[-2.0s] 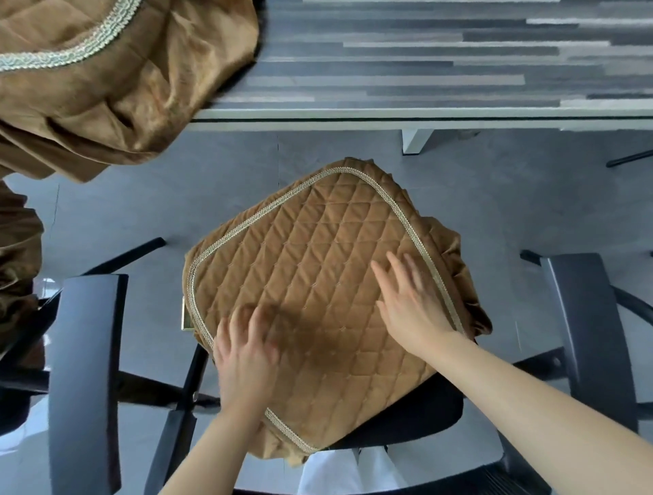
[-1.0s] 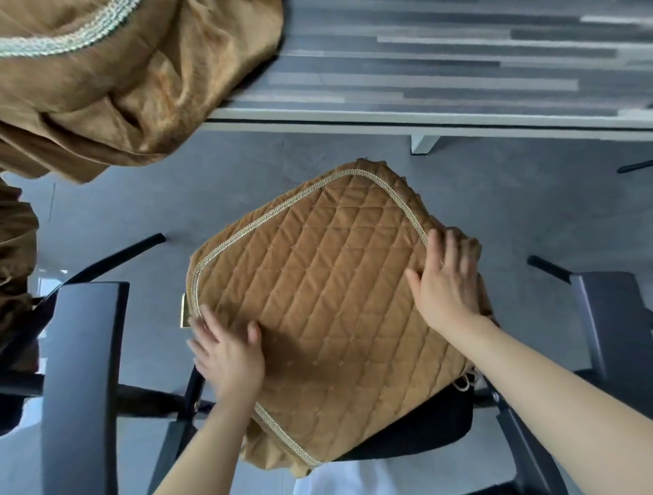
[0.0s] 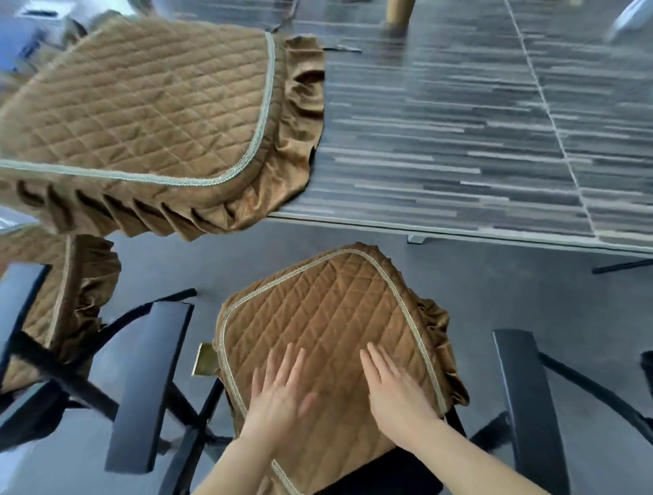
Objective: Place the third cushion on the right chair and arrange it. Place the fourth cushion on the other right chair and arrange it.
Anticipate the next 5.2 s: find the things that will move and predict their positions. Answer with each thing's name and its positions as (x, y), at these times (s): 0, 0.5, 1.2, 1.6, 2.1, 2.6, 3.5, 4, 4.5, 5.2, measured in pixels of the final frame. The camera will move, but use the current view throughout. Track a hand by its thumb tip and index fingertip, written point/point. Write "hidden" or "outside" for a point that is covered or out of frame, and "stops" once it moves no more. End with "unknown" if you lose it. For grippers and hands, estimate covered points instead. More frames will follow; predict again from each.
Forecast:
brown quilted ruffled cushion: (148, 112) (148, 112) (137, 102) (133, 106) (261, 203) hidden hidden outside hidden hidden
left hand: (318, 396)/(299, 343) (118, 244)/(111, 211) (5, 137)/outside outside outside unknown
right hand: (381, 385)/(366, 340) (268, 232)/(253, 177) (230, 148)/(257, 153) (256, 146)/(276, 113) (508, 376)/(548, 296) unknown

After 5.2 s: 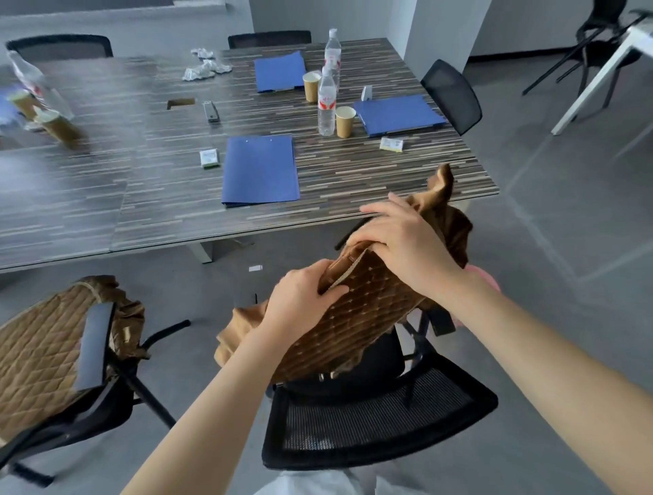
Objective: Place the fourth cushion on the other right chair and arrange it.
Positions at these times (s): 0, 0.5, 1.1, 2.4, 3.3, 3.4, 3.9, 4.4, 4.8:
brown quilted ruffled cushion: (352, 301) (332, 295) (330, 243) (340, 297) (329, 315) (329, 316) (333, 312) (327, 311) (326, 310)
left hand: (346, 280)/(342, 263) (320, 266)/(324, 268) (238, 238)/(242, 234) (286, 332)/(287, 334) (277, 344)/(269, 346) (277, 343)/(271, 349) (272, 341)/(266, 339) (300, 339)/(276, 347) (302, 352)/(289, 331)
right hand: (375, 240)/(352, 240) (412, 270)/(404, 260) (427, 268)/(438, 240) (401, 277)/(405, 271) (393, 300)/(397, 300) (392, 301)/(389, 306) (401, 303)/(409, 294) (374, 310)/(388, 293) (367, 315)/(366, 294)

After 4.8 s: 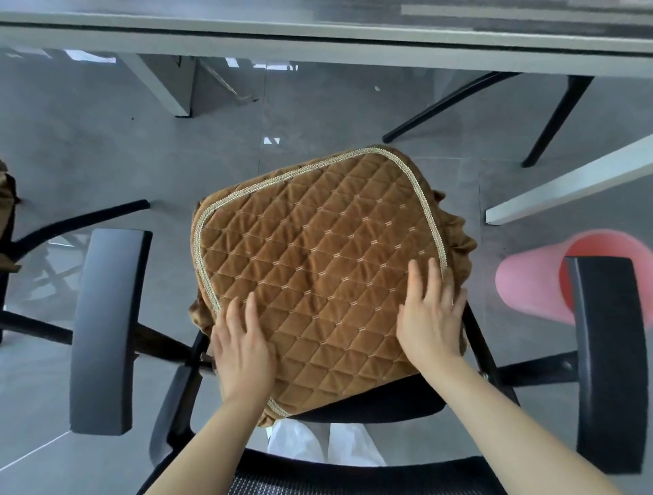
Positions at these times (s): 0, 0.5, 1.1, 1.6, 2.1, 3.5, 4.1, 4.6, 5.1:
brown quilted ruffled cushion: (326, 278) (329, 275) (336, 281) (326, 280) (338, 304) (341, 324) (346, 322) (339, 319) (339, 319)
left hand: (261, 345)/(246, 299) (291, 294)/(264, 263) (275, 241)/(240, 205) (246, 247)/(190, 257) (257, 285)/(215, 281) (249, 266)/(231, 273) (250, 275)/(227, 272) (168, 392)/(173, 345) unknown
right hand: (407, 311)/(418, 266) (380, 300)/(393, 268) (360, 219)/(362, 193) (416, 230)/(458, 216) (445, 281)/(473, 273) (448, 260)/(462, 268) (452, 268)/(475, 262) (309, 367)/(336, 320) unknown

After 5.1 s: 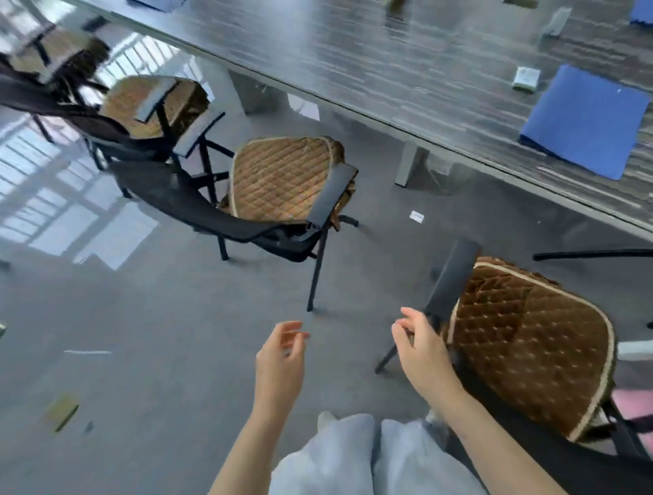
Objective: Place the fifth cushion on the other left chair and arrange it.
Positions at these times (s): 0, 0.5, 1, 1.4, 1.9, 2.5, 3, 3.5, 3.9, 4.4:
brown quilted ruffled cushion: (283, 181) (283, 181) (283, 181) (286, 192) (294, 208) (298, 214) (287, 233) (284, 238) stops
left hand: (298, 341)/(306, 330) (169, 279)/(173, 268) (178, 160)/(180, 157) (201, 169)/(201, 171) (217, 186)/(216, 189) (232, 184)/(222, 185) (216, 188)/(214, 183) (230, 172)/(226, 168) (247, 158)/(240, 157) (247, 165)/(239, 161)
right hand: (396, 323)/(400, 308) (275, 246)/(281, 238) (254, 148)/(260, 150) (278, 157)/(283, 164) (298, 181)/(305, 189) (314, 190)/(336, 191) (301, 221)/(313, 223) (317, 187)/(332, 191) (326, 174)/(345, 177) (328, 185)/(343, 190)

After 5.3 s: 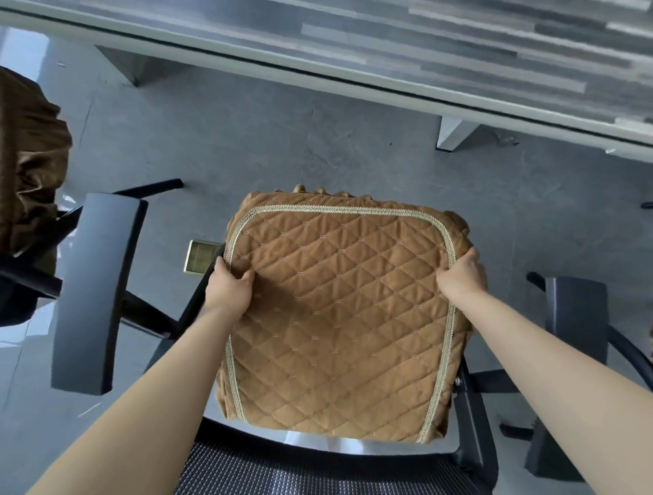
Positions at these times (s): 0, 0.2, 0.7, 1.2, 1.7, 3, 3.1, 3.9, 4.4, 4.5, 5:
brown quilted ruffled cushion: (340, 318) (342, 309) (378, 259) stops
brown quilted ruffled cushion: (29, 158) (29, 158) (29, 158) (29, 158) (29, 158) (70, 198) (85, 199) (123, 209) (125, 248) stops
left hand: (251, 270)/(223, 259) (254, 306)/(238, 289) outside/(106, 473) unknown
right hand: (443, 262)/(473, 255) (440, 297)/(464, 277) outside/(294, 444) unknown

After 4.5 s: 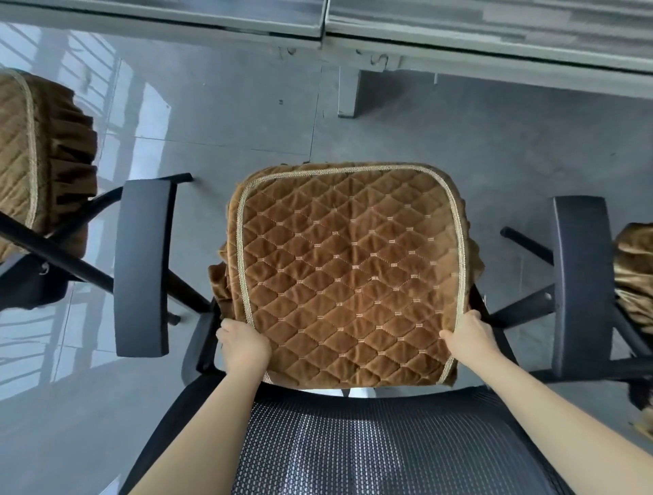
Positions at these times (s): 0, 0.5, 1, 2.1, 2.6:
brown quilted ruffled cushion: (349, 276) (347, 275) (355, 286) (348, 291) (350, 286)
left hand: (253, 336)/(229, 329) (266, 284)/(243, 254) (256, 238)/(237, 230) (250, 219)/(242, 225) (256, 264)/(246, 258)
right hand: (444, 332)/(465, 327) (440, 241)/(464, 230) (456, 214)/(482, 214) (434, 204)/(458, 189) (439, 249)/(461, 227)

